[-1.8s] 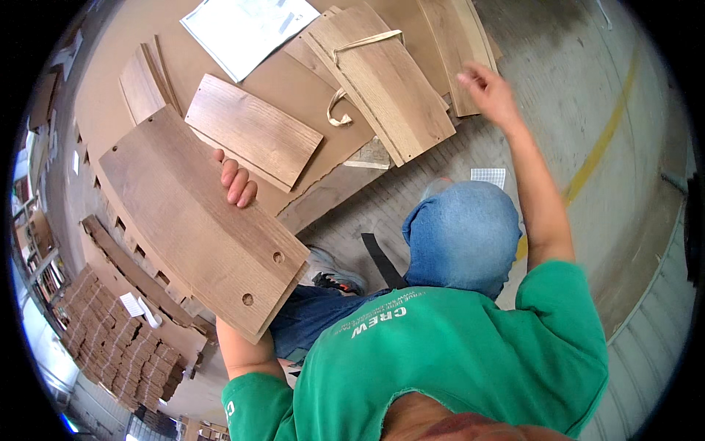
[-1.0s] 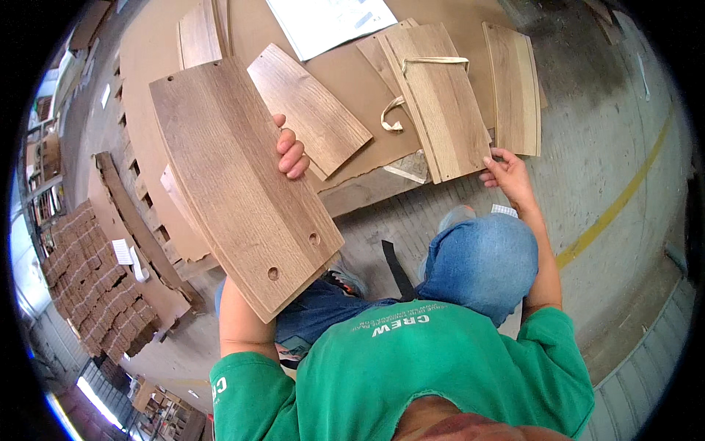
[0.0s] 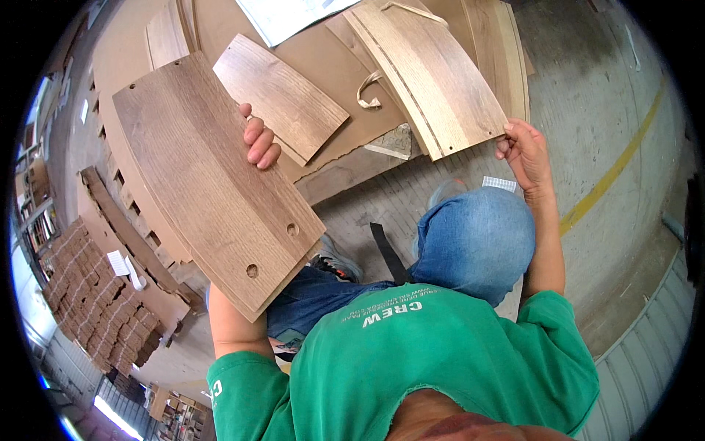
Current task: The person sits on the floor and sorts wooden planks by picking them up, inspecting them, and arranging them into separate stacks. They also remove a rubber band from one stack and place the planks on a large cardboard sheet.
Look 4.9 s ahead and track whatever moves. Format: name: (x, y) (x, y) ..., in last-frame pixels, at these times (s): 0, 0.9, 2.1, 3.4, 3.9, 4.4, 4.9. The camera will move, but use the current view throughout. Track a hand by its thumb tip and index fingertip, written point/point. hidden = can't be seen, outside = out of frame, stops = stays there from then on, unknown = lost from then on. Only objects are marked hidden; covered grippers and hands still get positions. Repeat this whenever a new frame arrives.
bunch of wooden planks with drilled holes: (211, 182) (213, 186) (234, 187) (236, 176) (228, 166) (232, 169) (233, 178)
grooved wooden plank with drilled holes: (430, 72) (429, 66) (443, 93) (426, 81) (430, 77) (453, 65) (420, 92)
left hand: (203, 131)/(247, 99) (207, 135)/(251, 102) (231, 139)/(271, 127) (223, 141)/(278, 118) (230, 135)/(280, 116) (216, 139)/(274, 117) (227, 132)/(276, 114)
right hand: (508, 125)/(500, 124) (480, 114)/(488, 114) (449, 155)/(448, 160) (479, 153)/(475, 156) (486, 136)/(485, 135) (515, 144)/(523, 128) (504, 159)/(505, 152)

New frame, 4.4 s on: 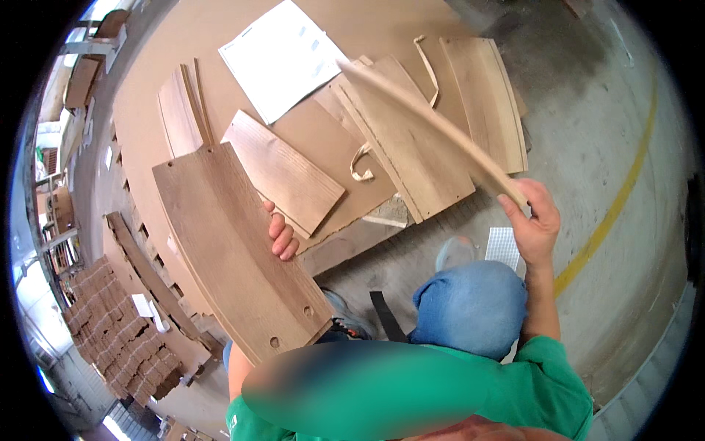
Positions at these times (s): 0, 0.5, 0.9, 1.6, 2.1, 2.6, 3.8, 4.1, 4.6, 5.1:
bunch of wooden planks with drilled holes: (237, 249) (238, 257) (237, 261) (241, 259) (239, 219) (293, 201) (375, 209) (396, 175) (476, 147) (481, 135)
grooved wooden plank with drilled holes: (435, 127) (413, 155) (413, 155) (437, 113) (430, 116) (423, 174) (396, 179) (402, 155) (482, 130) (482, 124)
left hand: (221, 223)/(270, 201) (231, 215)/(271, 199) (226, 218)/(271, 198) (214, 223)/(261, 197) (226, 190)/(257, 180) (246, 180)/(275, 179) (331, 176)/(359, 184) (337, 146)/(363, 154) (418, 184)/(391, 140) (416, 173)/(395, 140)
right hand: (506, 199)/(513, 181) (504, 209)/(505, 203) (479, 208)/(490, 187) (525, 143)/(526, 130) (505, 36)/(492, 37) (384, 61)/(395, 64) (449, 83)/(420, 112) (398, 147)/(406, 136) (484, 157)/(490, 120) (466, 157)/(470, 126)

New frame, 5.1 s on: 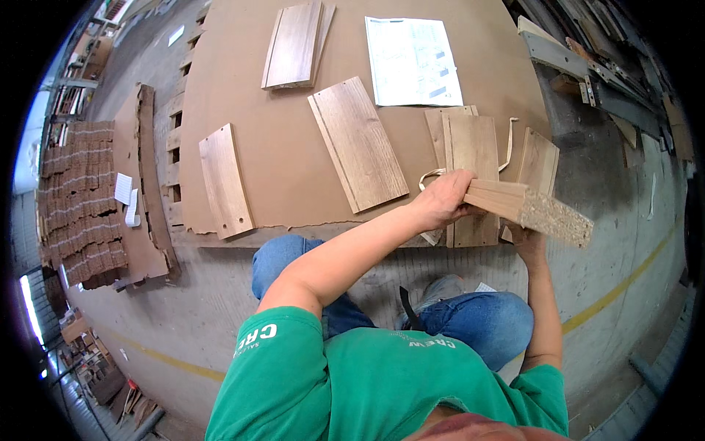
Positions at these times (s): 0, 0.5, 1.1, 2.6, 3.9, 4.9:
bunch of wooden planks with drilled holes: (527, 209) (479, 170) (353, 188) (263, 171) (274, 165) (297, 183)
left hand: (474, 210)/(475, 181) (469, 183)/(456, 169) (342, 200)/(334, 187) (278, 214)/(238, 191) (282, 215)/(261, 193) (280, 226)/(279, 211)
right hand: (505, 218)/(519, 200) (504, 175)/(487, 180) (380, 178)/(379, 202) (382, 227)/(391, 223) (265, 193)/(276, 182) (322, 174)/(345, 162)

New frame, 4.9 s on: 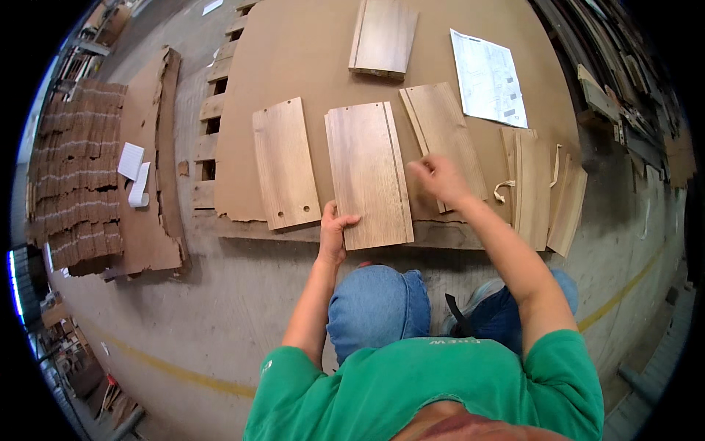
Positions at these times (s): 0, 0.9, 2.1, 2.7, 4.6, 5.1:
pale grooved wooden plank: (443, 141) (435, 143) (416, 91) (383, 59) (391, 60) (391, 60)
left hand: (355, 218)/(349, 201) (424, 185)/(417, 175) (421, 112)/(414, 108) (391, 77)/(383, 76) (475, 266)/(478, 244) (476, 265)/(479, 244)
right hand: (411, 168)/(425, 160) (436, 185)/(464, 144) (496, 153)/(491, 161) (493, 203)/(492, 209) (542, 147)/(540, 162) (556, 161)/(552, 172)

